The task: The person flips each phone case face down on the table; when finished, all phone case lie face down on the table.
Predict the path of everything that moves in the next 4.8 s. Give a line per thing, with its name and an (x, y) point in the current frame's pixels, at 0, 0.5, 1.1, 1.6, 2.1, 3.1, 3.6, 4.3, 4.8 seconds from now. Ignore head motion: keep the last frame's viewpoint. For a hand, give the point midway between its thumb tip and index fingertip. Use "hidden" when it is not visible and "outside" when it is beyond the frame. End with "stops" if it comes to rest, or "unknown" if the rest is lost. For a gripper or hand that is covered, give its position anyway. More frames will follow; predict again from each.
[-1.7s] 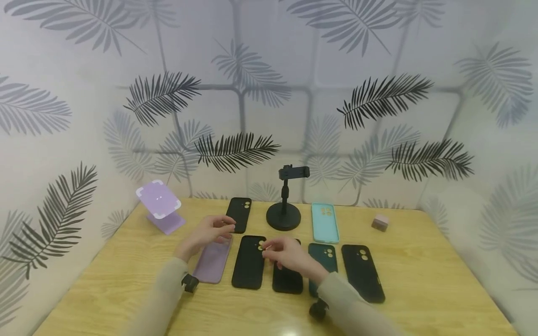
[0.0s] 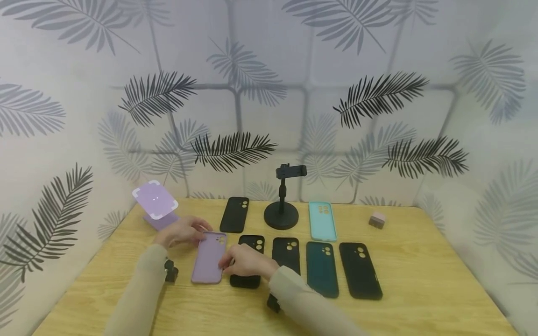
left hand: (215, 229) (218, 222) (226, 219) (226, 226) (224, 231) (222, 236) (222, 236) (228, 216) (227, 214)
right hand: (227, 262) (217, 248) (220, 249) (224, 240) (229, 241) (227, 248) (228, 250) (244, 222) (250, 221)

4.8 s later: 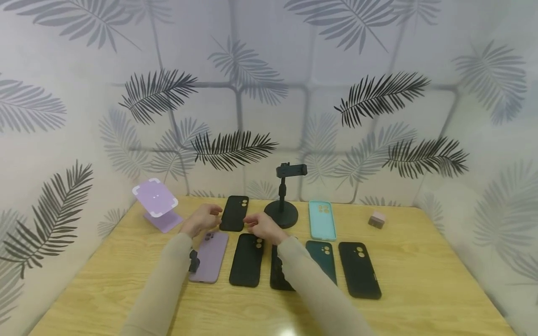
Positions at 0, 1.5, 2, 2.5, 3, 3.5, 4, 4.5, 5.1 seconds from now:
left hand: (227, 212) (239, 204) (244, 208) (241, 213) (236, 214) (232, 214) (233, 208) (242, 223) (246, 232)
right hand: (249, 220) (246, 209) (249, 202) (252, 205) (252, 213) (252, 215) (254, 213) (261, 227) (262, 238)

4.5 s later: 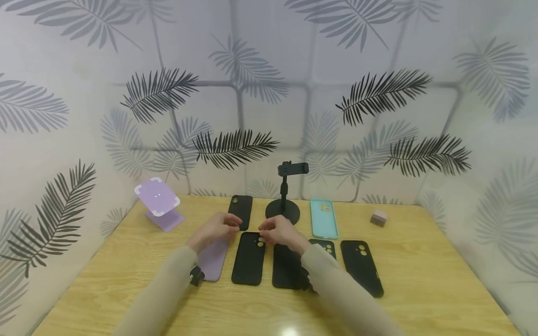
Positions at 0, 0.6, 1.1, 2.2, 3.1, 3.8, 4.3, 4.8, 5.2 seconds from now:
left hand: (244, 222) (247, 230) (249, 227) (257, 226) (252, 235) (251, 235) (260, 229) (273, 235) (274, 235)
right hand: (262, 226) (264, 236) (261, 238) (255, 229) (265, 234) (267, 234) (287, 233) (300, 242) (298, 243)

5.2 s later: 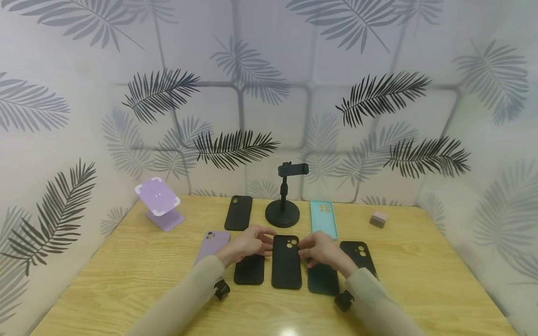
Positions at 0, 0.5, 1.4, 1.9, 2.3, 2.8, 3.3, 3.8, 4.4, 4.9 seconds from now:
left hand: (274, 236) (279, 228) (284, 235) (281, 234) (279, 236) (279, 238) (280, 232) (296, 237) (308, 245) (309, 242)
right hand: (297, 243) (290, 239) (293, 226) (297, 234) (297, 238) (297, 242) (305, 238) (328, 242) (330, 247) (330, 247)

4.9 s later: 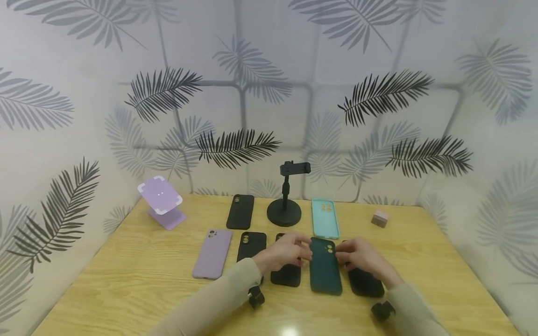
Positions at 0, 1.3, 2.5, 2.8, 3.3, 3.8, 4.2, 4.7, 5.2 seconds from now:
left hand: (310, 241) (320, 238) (313, 240) (312, 240) (321, 238) (340, 247) (345, 250) (344, 244) (352, 247)
right hand: (331, 246) (322, 237) (333, 245) (333, 246) (341, 244) (363, 250) (362, 252) (362, 251) (357, 245)

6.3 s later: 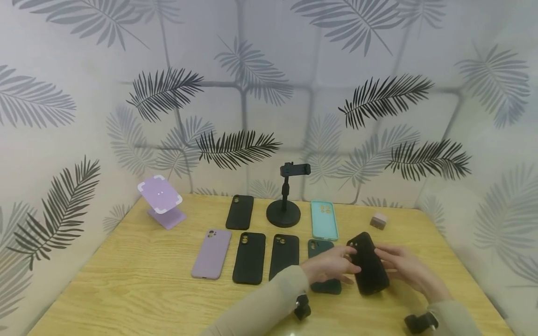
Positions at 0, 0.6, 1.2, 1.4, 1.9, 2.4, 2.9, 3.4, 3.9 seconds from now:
left hand: (353, 253) (349, 252) (342, 247) (335, 242) (315, 230) (308, 220) (307, 221) (312, 219) (317, 212)
right hand: (366, 243) (369, 252) (365, 246) (354, 241) (330, 233) (333, 226) (330, 222) (329, 222) (323, 215)

